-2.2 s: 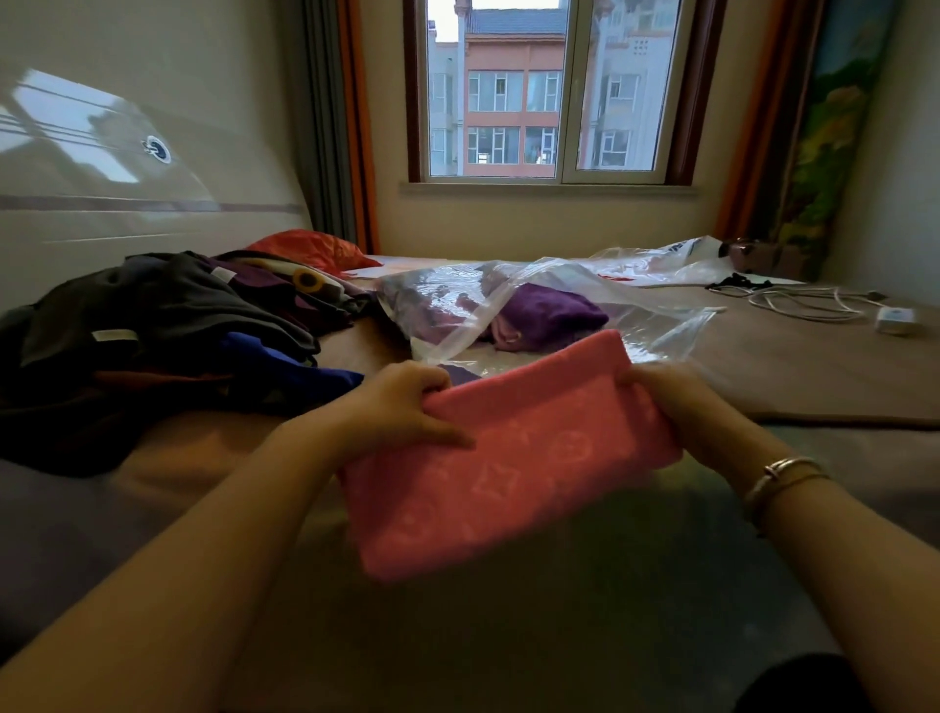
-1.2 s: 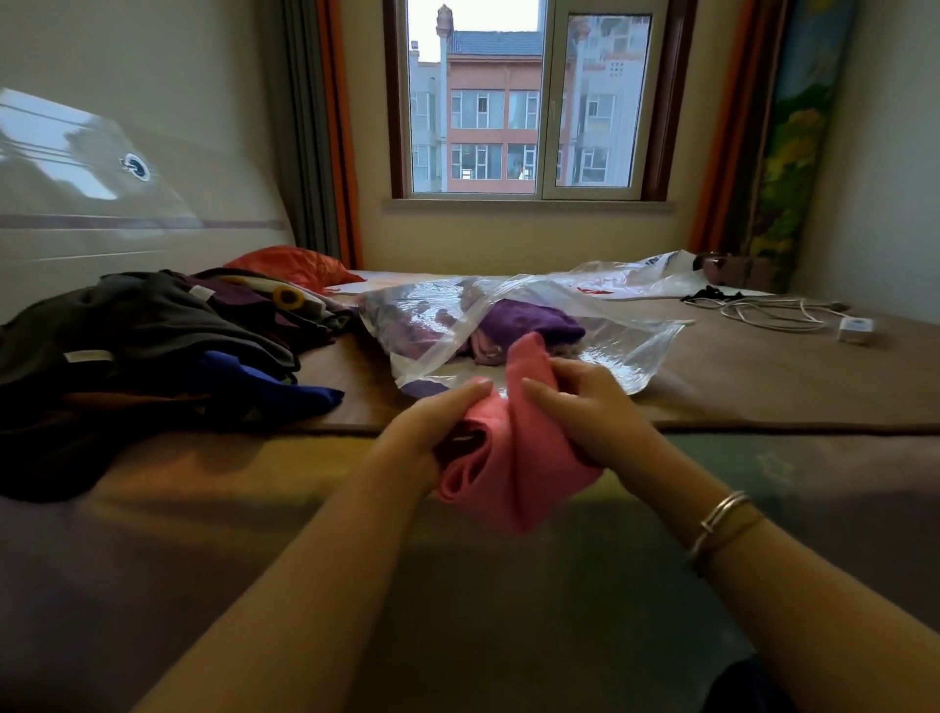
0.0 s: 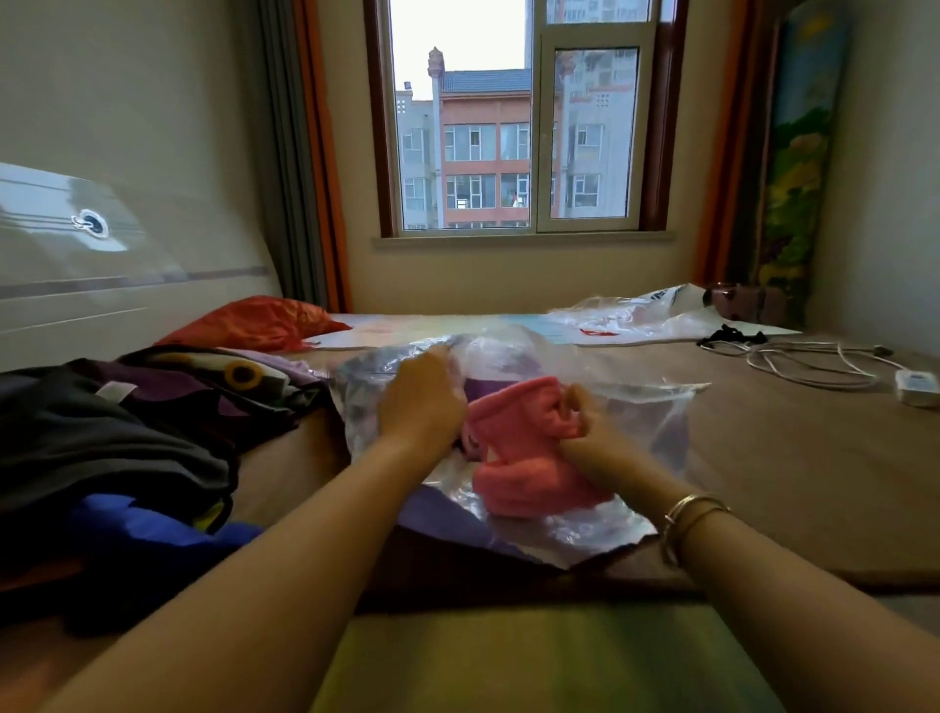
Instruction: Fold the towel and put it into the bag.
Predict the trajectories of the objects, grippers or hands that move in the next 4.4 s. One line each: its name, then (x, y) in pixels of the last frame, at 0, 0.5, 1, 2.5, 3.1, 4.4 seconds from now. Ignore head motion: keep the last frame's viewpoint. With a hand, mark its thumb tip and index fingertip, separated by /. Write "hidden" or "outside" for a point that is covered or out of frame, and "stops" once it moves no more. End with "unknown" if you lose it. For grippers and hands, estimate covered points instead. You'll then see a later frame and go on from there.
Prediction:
pink towel: (529, 448) (472, 365) (476, 360) (493, 349) stops
clear plastic bag: (521, 434) (513, 355) (512, 351) (469, 543) stops
gray and blue towel: (147, 544) (147, 544) hidden (194, 548) (182, 535) (363, 569)
left hand: (457, 367)/(448, 362) (446, 270)/(442, 276) (454, 280)/(447, 283) (86, 568)/(101, 539) (133, 555)/(79, 517) (236, 571)/(202, 520)
right hand: (564, 436)/(558, 418) (481, 357)/(491, 327) (474, 390)/(464, 368) (210, 572)/(207, 544) (210, 557)/(197, 559) (319, 532)/(237, 494)

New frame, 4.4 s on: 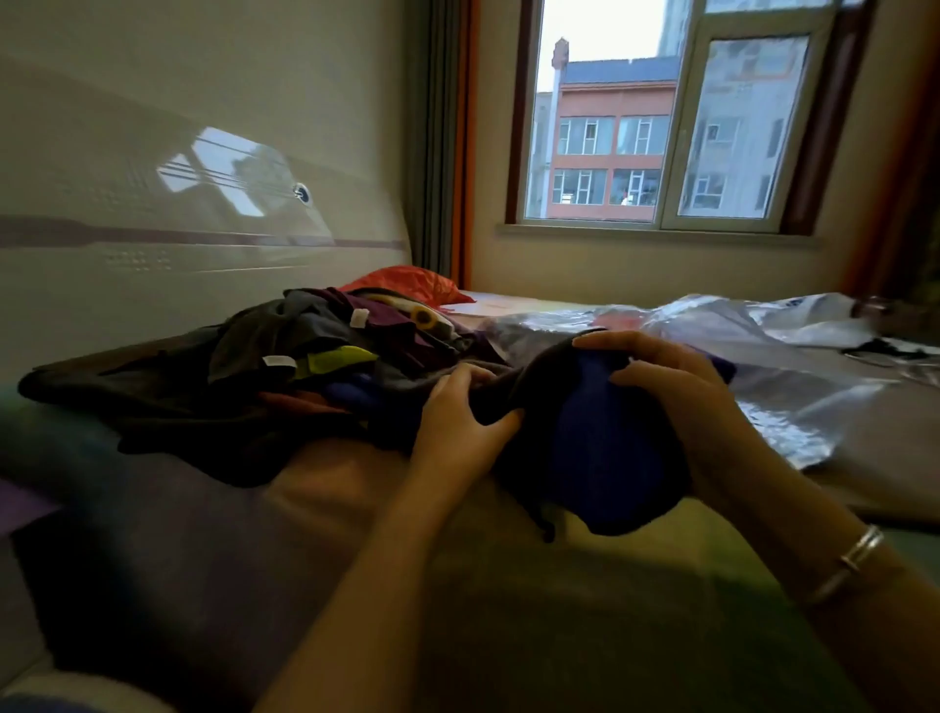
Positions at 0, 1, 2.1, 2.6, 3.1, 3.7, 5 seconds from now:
gray and blue towel: (587, 434) (681, 488) (729, 612) (679, 613) (651, 556) (753, 544) (699, 501)
left hand: (528, 404)/(503, 374) (637, 459)/(633, 467) (665, 453)/(693, 440) (627, 458)/(659, 422) (616, 439)/(647, 408) (593, 378)/(608, 415) (654, 459)/(648, 440)
right hand: (608, 376)/(575, 339) (811, 412)/(800, 353) (726, 459)/(721, 458) (719, 470)/(728, 472) (747, 481)/(754, 469) (798, 429)/(773, 442) (813, 449)/(828, 412)

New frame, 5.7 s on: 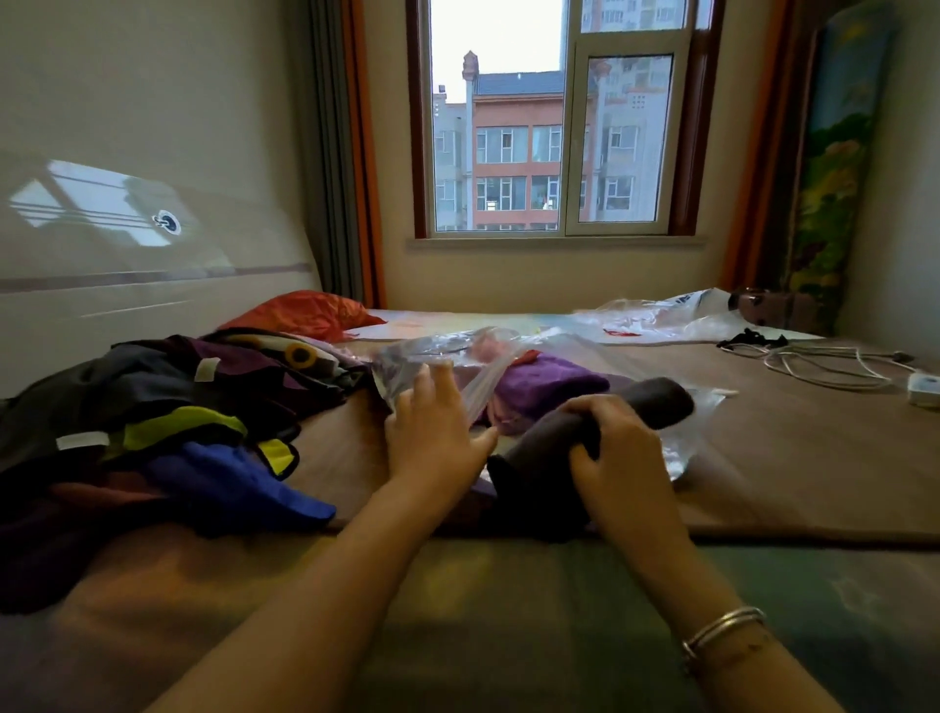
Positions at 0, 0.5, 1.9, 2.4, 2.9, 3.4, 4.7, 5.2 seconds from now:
clear plastic bag: (543, 390) (552, 357) (520, 378) (523, 413) (507, 409) stops
gray and blue towel: (566, 448) (479, 338) (435, 366) (424, 364) stops
gray and yellow towel: (125, 390) (125, 390) (125, 390) (125, 390) (125, 390) (125, 390) (97, 411) (222, 457)
blue towel with dark trim: (232, 485) (232, 485) (232, 485) (232, 485) (232, 485) (250, 473) (226, 501) (226, 501)
left hand: (496, 423)/(449, 361) (437, 289)/(431, 301) (400, 319)/(392, 315) (393, 412)/(373, 381) (138, 528)/(145, 502) (204, 511)/(188, 482) (88, 480)/(37, 447) (189, 471)/(186, 463)
right hand: (574, 437)/(560, 410) (440, 362)/(437, 353) (429, 406)/(430, 370) (439, 448)/(427, 439) (240, 502)/(252, 469) (277, 473)/(269, 483) (172, 394)/(161, 403) (276, 427)/(232, 417)

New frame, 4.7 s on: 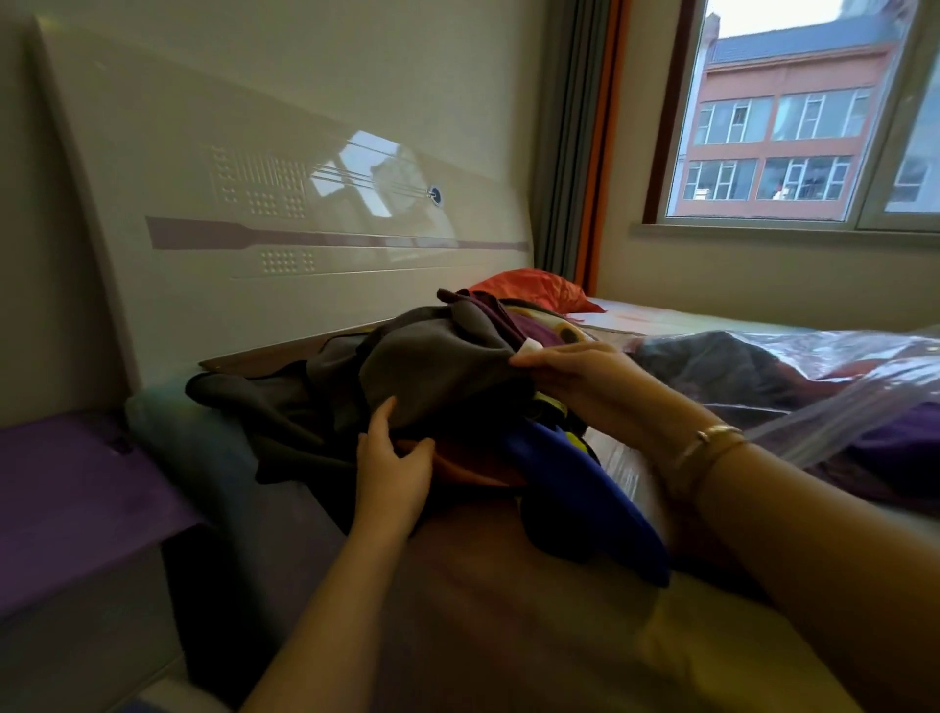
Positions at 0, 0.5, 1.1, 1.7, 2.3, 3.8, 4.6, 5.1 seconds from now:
gray and yellow towel: (441, 365) (619, 456) outside outside outside outside outside outside
left hand: (433, 432)/(395, 388) (600, 469)/(589, 456) outside outside outside outside (909, 586)/(832, 604) outside
right hand: (524, 362)/(512, 370) (840, 465)/(755, 430) outside outside outside outside outside outside

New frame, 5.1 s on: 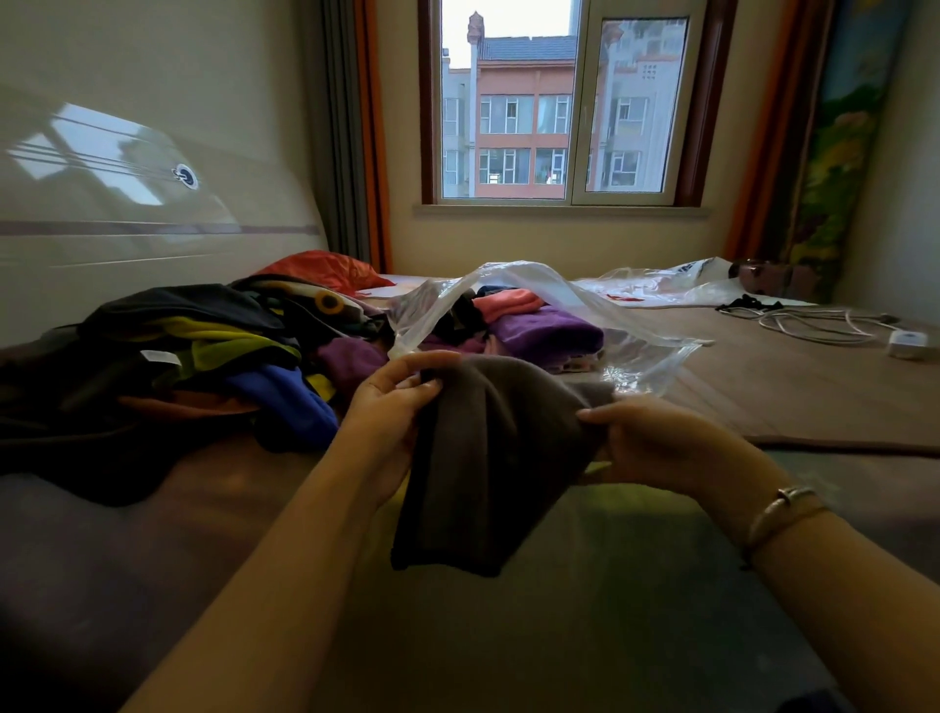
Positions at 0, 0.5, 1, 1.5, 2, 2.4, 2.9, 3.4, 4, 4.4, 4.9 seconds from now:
clear plastic bag: (540, 326) (540, 326) (540, 326) (540, 326) (557, 316) (532, 287) (543, 295) (534, 293) (530, 326) stops
gray and yellow towel: (492, 448) (515, 470) (511, 467) (520, 424) (503, 335) (502, 283) (516, 291) stops
left hand: (441, 384)/(458, 356) (448, 456)/(463, 393) (444, 437)/(440, 419) (500, 362)/(491, 346) (478, 308)/(459, 283) (462, 269)/(463, 216) (468, 279)/(477, 207) (459, 274)/(471, 208) (435, 308)/(464, 272) (262, 413)/(293, 382) (203, 420)/(231, 386)
right hand: (568, 423)/(550, 401) (573, 447)/(563, 397) (587, 431)/(578, 411) (550, 386)/(543, 377) (505, 311)/(505, 317) (498, 271)/(505, 259) (480, 317)/(480, 293) (478, 299)/(479, 297) (467, 304)/(465, 320) (363, 387)/(347, 391) (344, 375)/(362, 339)

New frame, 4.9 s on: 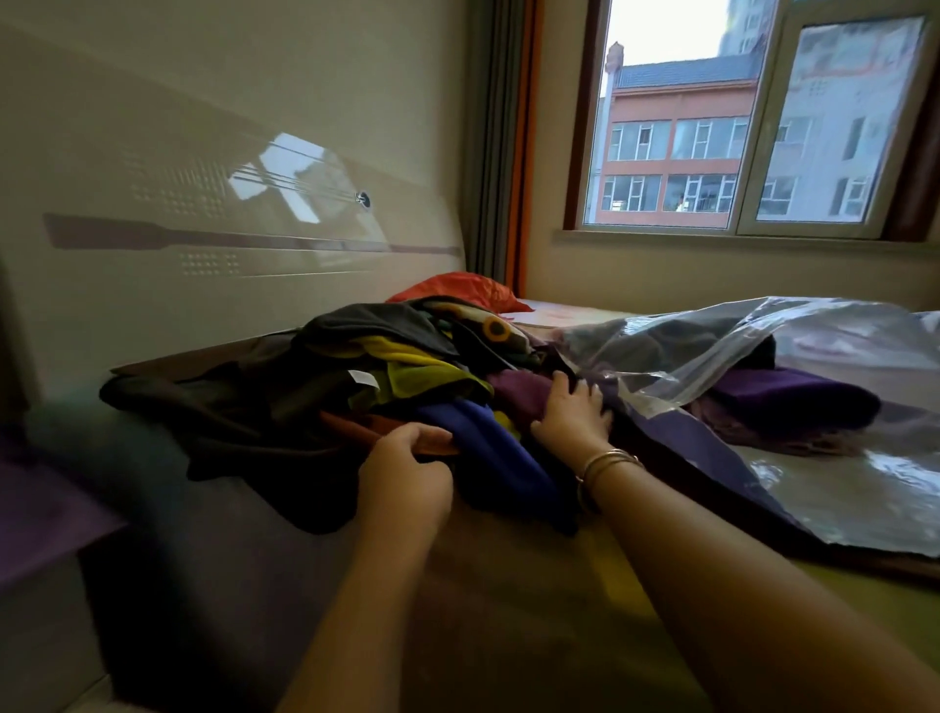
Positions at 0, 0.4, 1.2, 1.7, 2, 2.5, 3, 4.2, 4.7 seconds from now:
maroon towel: (526, 397) (548, 431) (790, 481) (936, 641) (894, 692) (859, 624) (866, 608) (834, 650) (860, 631)
left hand: (422, 467)/(449, 429) (507, 486)/(513, 432) (863, 441)/(862, 445) outside (842, 487)/(858, 486) (871, 496)/(798, 559) (864, 556)/(869, 596) (755, 590)/(727, 573) (733, 576)/(754, 515)
right hand: (538, 421)/(558, 380) (570, 433)/(569, 417) outside/(901, 425) outside outside outside outside outside outside

